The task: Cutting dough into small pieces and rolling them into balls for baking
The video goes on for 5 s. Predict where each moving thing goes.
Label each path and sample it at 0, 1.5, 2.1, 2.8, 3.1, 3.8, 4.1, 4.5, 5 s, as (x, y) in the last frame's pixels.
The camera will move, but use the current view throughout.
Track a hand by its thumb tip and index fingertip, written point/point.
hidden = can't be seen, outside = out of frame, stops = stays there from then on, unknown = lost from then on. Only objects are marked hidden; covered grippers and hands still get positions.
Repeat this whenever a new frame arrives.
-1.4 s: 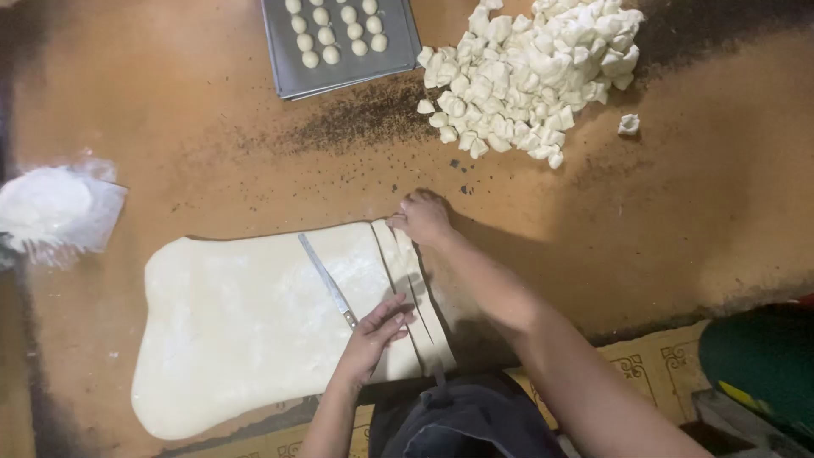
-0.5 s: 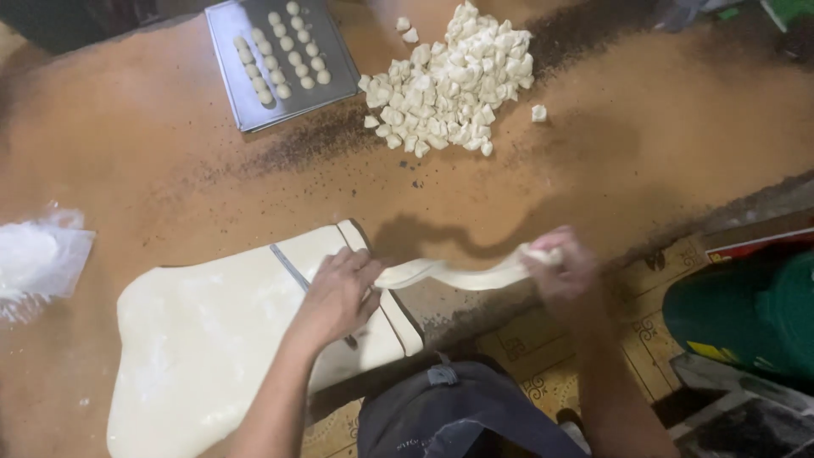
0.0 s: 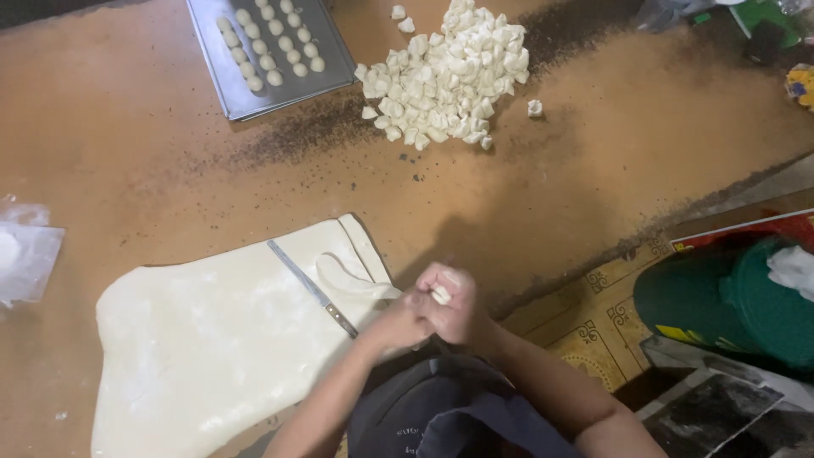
long strip of dough: (373, 291) (370, 288) (384, 288) (382, 288) (353, 278) (356, 278) (356, 283) (346, 272) (359, 259)
left hand: (438, 321)/(443, 319) (437, 288)/(437, 294) (454, 286)/(443, 300) (449, 289)/(458, 278) (411, 257)/(413, 216) (414, 266)/(418, 248) (412, 280)/(410, 252) (394, 270)/(396, 271) (367, 262)/(370, 232)
right hand: (404, 294)/(420, 300) (429, 247)/(441, 248) (439, 245)/(454, 249) (437, 259)/(449, 245) (404, 260)/(401, 252) (396, 261)/(395, 251) (408, 261)/(407, 233) (382, 253)/(390, 243) (366, 258)/(361, 252)

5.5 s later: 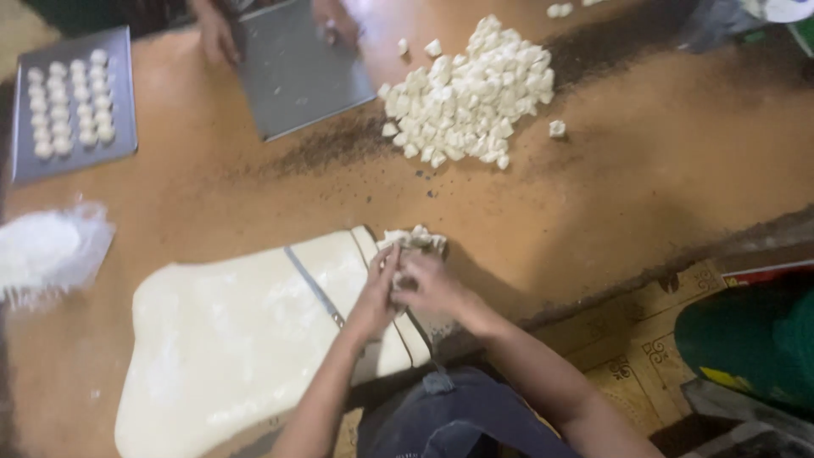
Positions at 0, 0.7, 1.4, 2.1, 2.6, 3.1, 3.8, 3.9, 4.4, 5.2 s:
long strip of dough: (399, 280) (408, 272) (404, 265) (448, 283) (432, 274) hidden hidden hidden hidden hidden
long strip of dough: (402, 318) (402, 318) (402, 318) (402, 318) (402, 318) (402, 318) (402, 318) (402, 318) (402, 318) (407, 295)
handful of small dough pieces: (415, 240) (415, 240) (415, 240) (415, 240) (415, 240) (413, 239) (420, 112) hidden hidden hidden
left hand: (400, 303)/(397, 241) (399, 279)/(407, 223) (410, 268)/(415, 238) (457, 289)/(458, 243) (436, 298)/(444, 240) (435, 271)/(430, 264) (400, 177)/(378, 170) (407, 209)/(393, 199) (341, 311)/(357, 296) (411, 316)/(414, 305)
right hand: (385, 294)/(387, 272) (398, 274)/(398, 271) (408, 263)/(404, 257) (434, 287)/(432, 278) (432, 285)/(431, 263) (422, 262)/(435, 241) (408, 181)/(426, 142) (395, 216)/(389, 210) (350, 331)/(327, 324) (455, 272)/(467, 260)

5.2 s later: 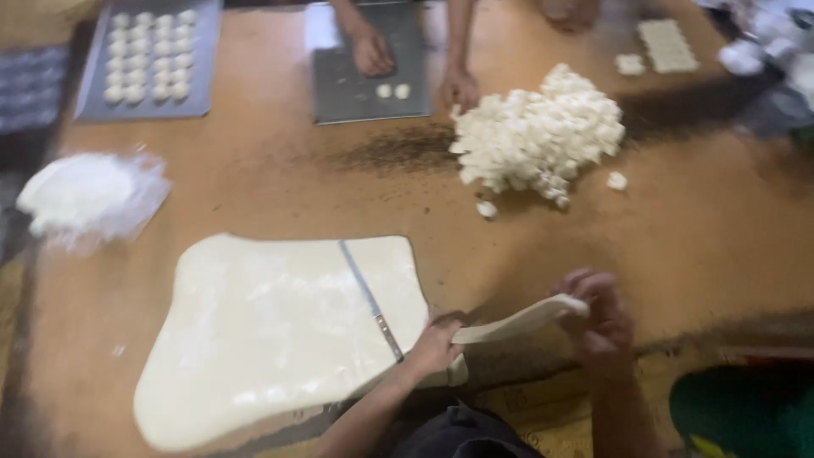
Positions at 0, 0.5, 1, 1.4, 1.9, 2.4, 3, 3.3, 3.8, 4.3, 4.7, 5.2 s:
long strip of dough: (509, 326) (525, 344) (451, 347) (419, 323) (418, 317) (419, 336) (411, 330) (409, 327) (416, 323) (427, 331) (416, 326) (399, 319)
left hand: (461, 343)/(466, 332) (534, 399)/(525, 312) (535, 321)/(518, 264) (501, 321)/(501, 322) (491, 309)/(509, 259) (495, 333)/(511, 286) (491, 329)/(499, 282) (495, 307)/(493, 311) (479, 305)/(486, 272) (471, 336)/(491, 285) (489, 335)/(497, 332) (456, 318)/(450, 332)
right hand: (561, 313)/(576, 303) (561, 329)/(580, 336) (529, 309)/(527, 300) (492, 303)/(500, 295) (485, 304)/(487, 300) (491, 317)/(487, 293) (488, 314)/(487, 283) (492, 295)/(503, 297) (479, 305)/(477, 297) (476, 334)/(469, 305) (474, 294)/(481, 283) (449, 289)/(462, 289)

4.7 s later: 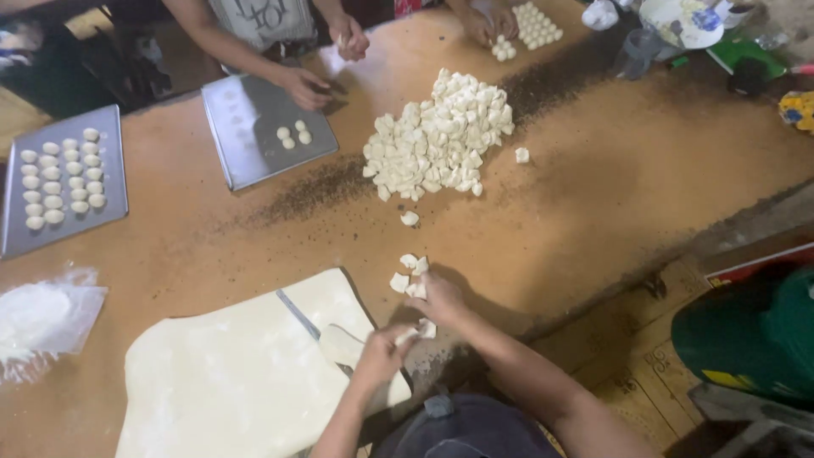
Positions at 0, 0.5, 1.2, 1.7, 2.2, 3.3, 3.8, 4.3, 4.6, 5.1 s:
long strip of dough: (352, 350) (341, 349) (399, 345) (397, 323) (384, 306) (392, 323) (393, 310) (440, 329) (445, 303) (410, 290)
left hand: (419, 336)/(428, 330) (395, 330)/(394, 344) (417, 343)/(428, 337) (411, 328)/(407, 344) (386, 315)/(392, 291) (388, 341)/(384, 281) (410, 323)/(406, 301) (451, 331)/(454, 328) (439, 315)/(442, 273) (424, 311)/(414, 273)
right hand: (405, 302)/(410, 290) (377, 305)/(391, 301) (402, 306)/(414, 296) (386, 309)/(396, 304) (375, 313)/(373, 304) (377, 337)/(379, 318) (404, 311)/(409, 274) (422, 293)/(433, 291) (438, 310)/(431, 305) (419, 297)/(416, 264)

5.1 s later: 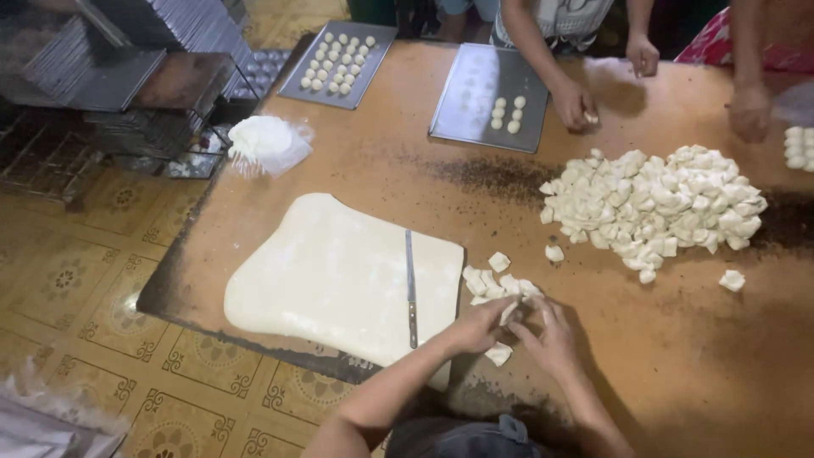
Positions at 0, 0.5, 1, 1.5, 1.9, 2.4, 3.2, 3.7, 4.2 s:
long knife with wooden handle: (411, 289) (411, 289) (411, 289) (411, 289) (411, 289) (411, 289) (408, 305) (383, 245) (373, 290)
handful of small dough pieces: (497, 284) (497, 284) (509, 288) (594, 198) (606, 205) hidden hidden hidden hidden
left hand: (509, 338)/(525, 300) (489, 313)/(499, 315) (477, 268)/(491, 256) (557, 210)/(568, 182) (488, 351)/(487, 334) (411, 329)/(417, 314) (285, 334)/(291, 316) (275, 327)/(275, 317) (272, 329)/(272, 317)
right hand: (512, 325)/(530, 296) (490, 294)/(501, 289) (496, 358)/(540, 321) (581, 208)/(642, 196) (526, 333)/(527, 324) (445, 319)/(452, 312) (393, 324)/(402, 335) (371, 246)/(379, 254) (357, 311)/(364, 319)

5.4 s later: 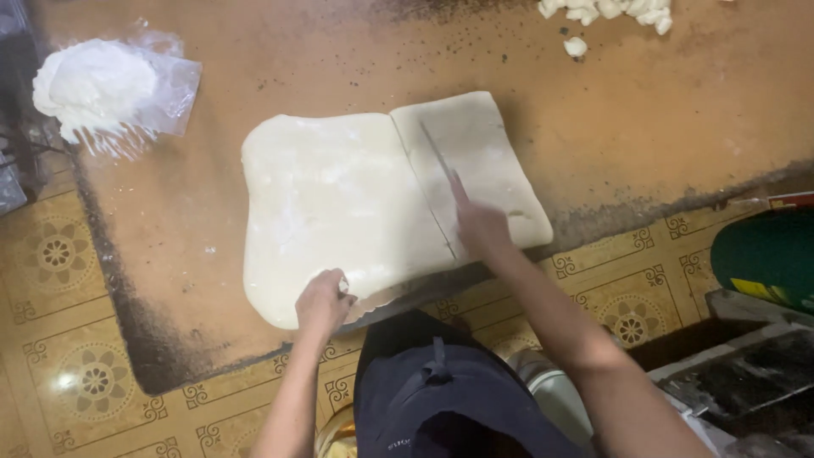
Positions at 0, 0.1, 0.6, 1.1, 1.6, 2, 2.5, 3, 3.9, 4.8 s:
long knife with wooden handle: (446, 172) (420, 129) (509, 317) (431, 108) (534, 299) (450, 107) (556, 264) (491, 148) (490, 125) (576, 286)
left hand: (354, 304)/(346, 293) (354, 300)/(347, 290) (353, 302)/(344, 289) (353, 298)/(347, 288) (353, 298)/(350, 297) (350, 296)/(345, 287) (352, 300)/(346, 292) (351, 296)/(346, 289) (348, 298)/(343, 292) (465, 322)/(438, 303)
right hand: (466, 219)/(453, 170) (433, 169)/(423, 122) (540, 364)/(512, 314) (439, 145)/(433, 109) (566, 343)/(542, 302) (462, 151)/(452, 104) (580, 312)/(560, 266) (501, 185)/(490, 147) (490, 146)/(486, 113) (580, 328)/(584, 293)

